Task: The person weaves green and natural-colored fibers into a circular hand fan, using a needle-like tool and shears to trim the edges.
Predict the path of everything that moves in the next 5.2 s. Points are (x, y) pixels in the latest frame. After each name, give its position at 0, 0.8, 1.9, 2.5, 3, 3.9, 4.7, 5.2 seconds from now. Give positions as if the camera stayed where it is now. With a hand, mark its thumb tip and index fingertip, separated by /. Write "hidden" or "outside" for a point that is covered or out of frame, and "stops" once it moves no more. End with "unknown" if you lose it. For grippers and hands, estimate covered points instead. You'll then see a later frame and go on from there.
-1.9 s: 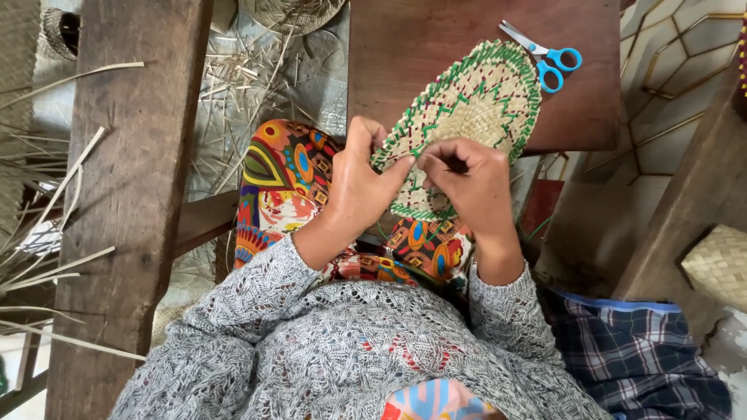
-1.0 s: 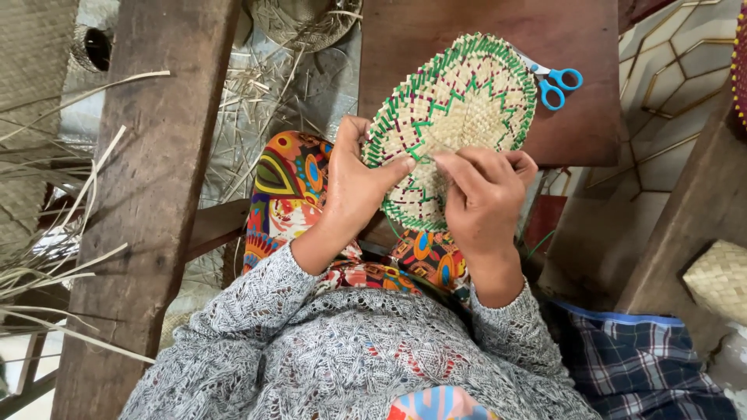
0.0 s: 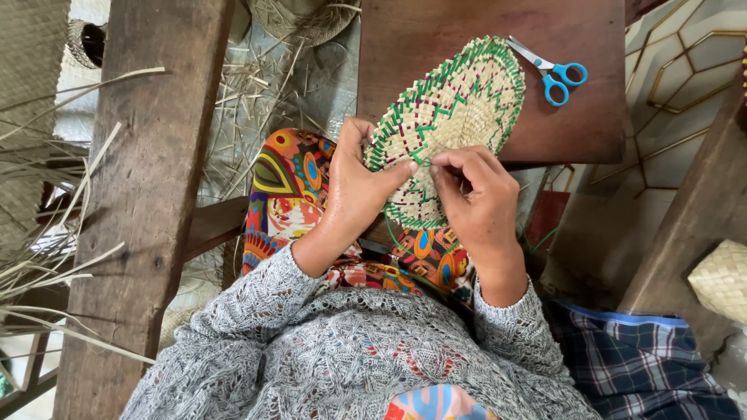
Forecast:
round woven fan with green pattern: (447, 128) (455, 130) (438, 139) (437, 138) (439, 133) (407, 108) (405, 98) (406, 97)
blue-handled scissors: (551, 70) (551, 70) (551, 70) (551, 70) (551, 70) (535, 69) (540, 98) (434, 151)
thin metal needle tool: (430, 163) hidden hidden hidden (428, 164) hidden (476, 89) (476, 89)
left hand: (405, 162)/(372, 139) (408, 168)/(376, 150) (414, 159)/(394, 150) (400, 155)/(386, 146) (408, 159)/(385, 139) (390, 135)/(359, 102) (386, 128)/(352, 99) (393, 124)/(347, 99)
right hand: (436, 162)/(434, 163) (428, 166)/(433, 168) (437, 166)/(442, 164) (474, 145)/(483, 141) (435, 166)/(432, 162) (545, 86)/(552, 61) (549, 121)/(557, 103) (459, 171)/(440, 143)

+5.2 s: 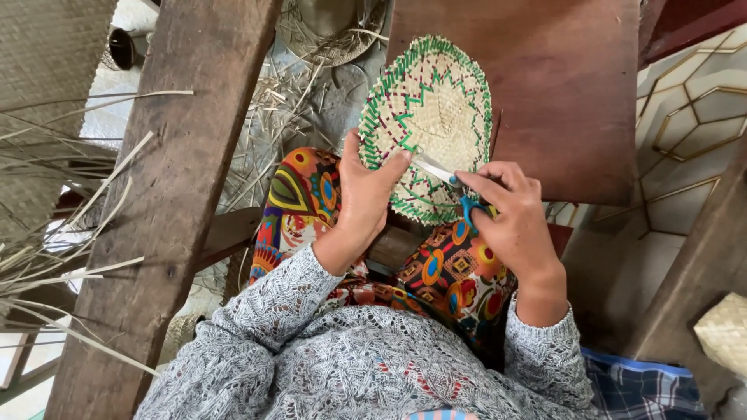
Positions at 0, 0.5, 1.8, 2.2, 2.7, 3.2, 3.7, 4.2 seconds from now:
blue-handled scissors: (455, 184) (455, 186) (463, 182) (460, 189) (461, 187) (455, 182) (451, 180) (554, 150)
left hand: (415, 153)/(370, 124) (419, 158)/(381, 129) (422, 159)/(389, 131) (421, 155)/(378, 127) (423, 160)/(383, 131) (429, 163)/(375, 137) (426, 164)/(375, 138) (405, 159)/(358, 142)
right hand: (474, 202)/(459, 175) (469, 208)/(459, 178) (478, 197)/(469, 172) (477, 210)/(467, 182) (478, 207)/(468, 179) (474, 200)/(460, 174) (474, 197)/(457, 173) (545, 172)/(568, 147)

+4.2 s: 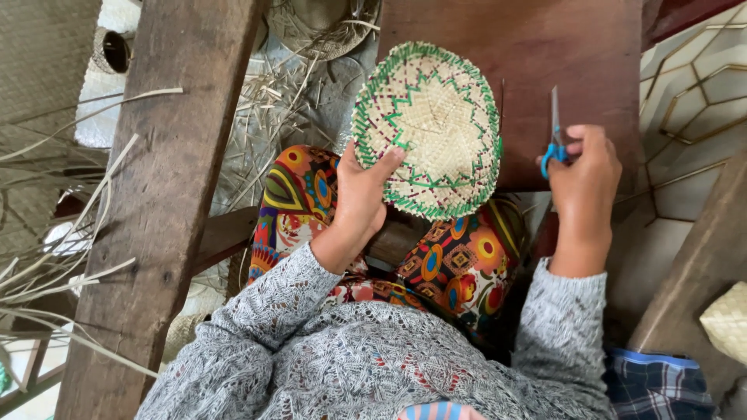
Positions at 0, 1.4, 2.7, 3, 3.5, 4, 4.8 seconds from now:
round woven fan with green pattern: (427, 131) (422, 126) (440, 131) (440, 141) (440, 145) (439, 143) (449, 135)
green fiber strip: hidden (431, 151) (399, 250) (399, 269) (392, 283) (391, 284) (444, 264)
thin metal needle tool: (503, 100) hidden (421, 201) (416, 206) (406, 209) (396, 212) (451, 184)
left hand: (401, 152)/(353, 135) (390, 151)/(372, 145) (418, 174)/(405, 172) (421, 181)/(407, 180) (416, 180)/(401, 180) (413, 170)/(376, 174) (428, 180)/(417, 172)
right hand: (547, 160)/(570, 134) (473, 149)/(479, 138) (419, 198)/(409, 197) (418, 207)/(409, 206) (405, 222)/(397, 217) (405, 219)/(398, 213) (453, 179)/(453, 164)

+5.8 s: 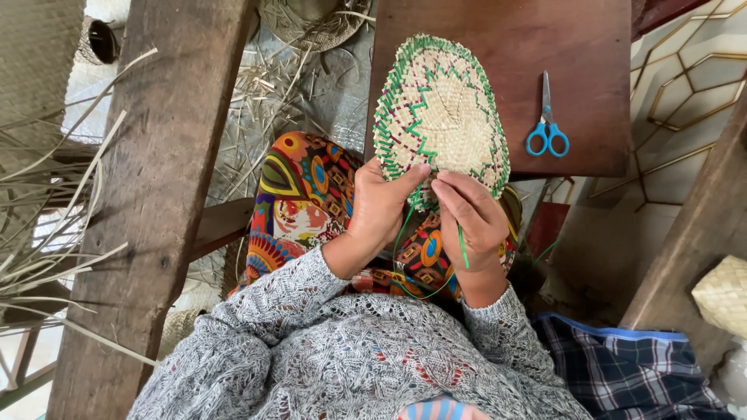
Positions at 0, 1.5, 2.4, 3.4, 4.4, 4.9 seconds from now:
round woven fan with green pattern: (441, 121) (442, 138) (451, 133) (453, 134) (448, 148) (448, 139)
green fiber strip: (423, 295) (434, 290) (480, 270) (422, 271) (421, 264) (407, 291)
thin metal needle tool: (439, 173) hidden (464, 179) (444, 169) (455, 172) hidden
left hand: (427, 165)/(418, 153) (422, 168)/(414, 152) (431, 173)/(426, 164) (431, 171)/(425, 156) (420, 160)/(418, 162) (432, 172)/(424, 169)
right hand: (433, 181)/(431, 179) (459, 190)/(457, 184) (494, 173)/(484, 167) (441, 167)/(441, 169) (448, 169)/(450, 161) (404, 234)/(398, 222)

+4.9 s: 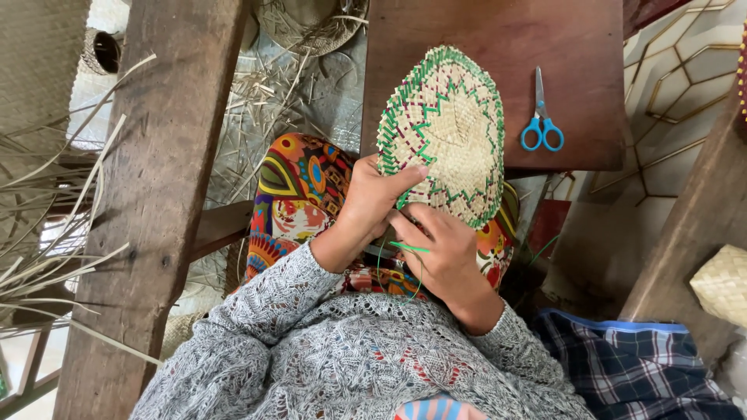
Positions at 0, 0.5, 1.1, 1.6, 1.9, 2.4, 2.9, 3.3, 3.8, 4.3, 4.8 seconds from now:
round woven fan with green pattern: (441, 136) (443, 143) (450, 140) (449, 128) (449, 136) (446, 130) (434, 135) (441, 144) (461, 149) (432, 130) (431, 109)
green fiber strip: (403, 286) (377, 274) (405, 227) (389, 280) (423, 285) (418, 269) (409, 280) (410, 288) (413, 286) (416, 280) (428, 243)
left hand: (426, 169)/(418, 166) (419, 167)/(412, 160) (425, 171)/(421, 158) (424, 169)/(416, 162) (420, 175)/(411, 171) (423, 172)/(419, 166) (413, 166)/(405, 162) (418, 172)/(410, 162) (425, 180)/(417, 171) (416, 157)/(404, 153) (387, 138)/(401, 166)
right hand: (398, 230)/(392, 219) (395, 229)/(387, 224) (472, 187)/(452, 177) (417, 216)/(412, 209) (398, 222)/(395, 222) (402, 215)/(394, 213) (398, 230)/(385, 218) (395, 227)/(393, 234) (396, 228)/(393, 234) (400, 220)/(396, 211) (407, 209)/(401, 200)

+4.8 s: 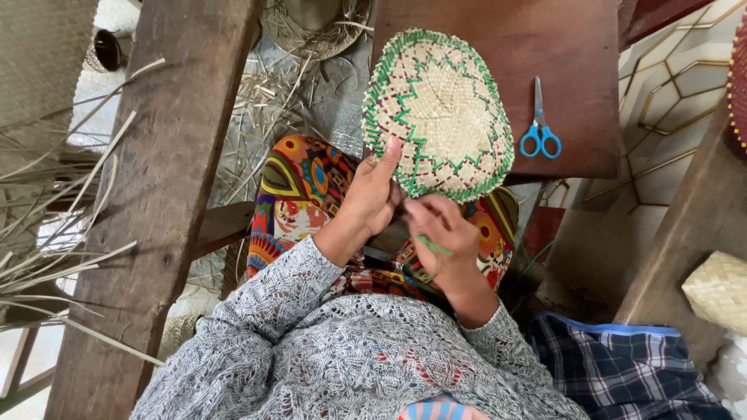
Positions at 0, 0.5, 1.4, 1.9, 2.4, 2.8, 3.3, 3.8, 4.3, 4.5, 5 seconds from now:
round woven fan with green pattern: (438, 115) (449, 105) (456, 142) (457, 141) (477, 136) (479, 133) (484, 138) (483, 139) (478, 142) (478, 141) (470, 143)
green fiber strip: (432, 247) (475, 274) (430, 226) (435, 215) (440, 203) (440, 216) (448, 218) (463, 219) (464, 222) (439, 237) (444, 246)
left hand: (394, 143)/(407, 170) (402, 155)/(414, 181) (399, 162)/(397, 165) (462, 160)/(469, 108) (434, 99)/(437, 65) (425, 159)/(442, 150) (410, 162)/(428, 155) (419, 181)/(427, 173) (401, 160)/(401, 139) (412, 148)/(392, 118) (401, 168)/(386, 132)
right hand: (412, 213)/(406, 204) (447, 173)/(448, 162) (483, 191)/(481, 174) (486, 133)/(497, 108) (495, 147)/(518, 125) (523, 201)/(526, 187) (497, 222)/(499, 218) (506, 241)/(507, 245) (524, 245)/(531, 241) (508, 239)/(504, 233) (497, 220)/(495, 214)

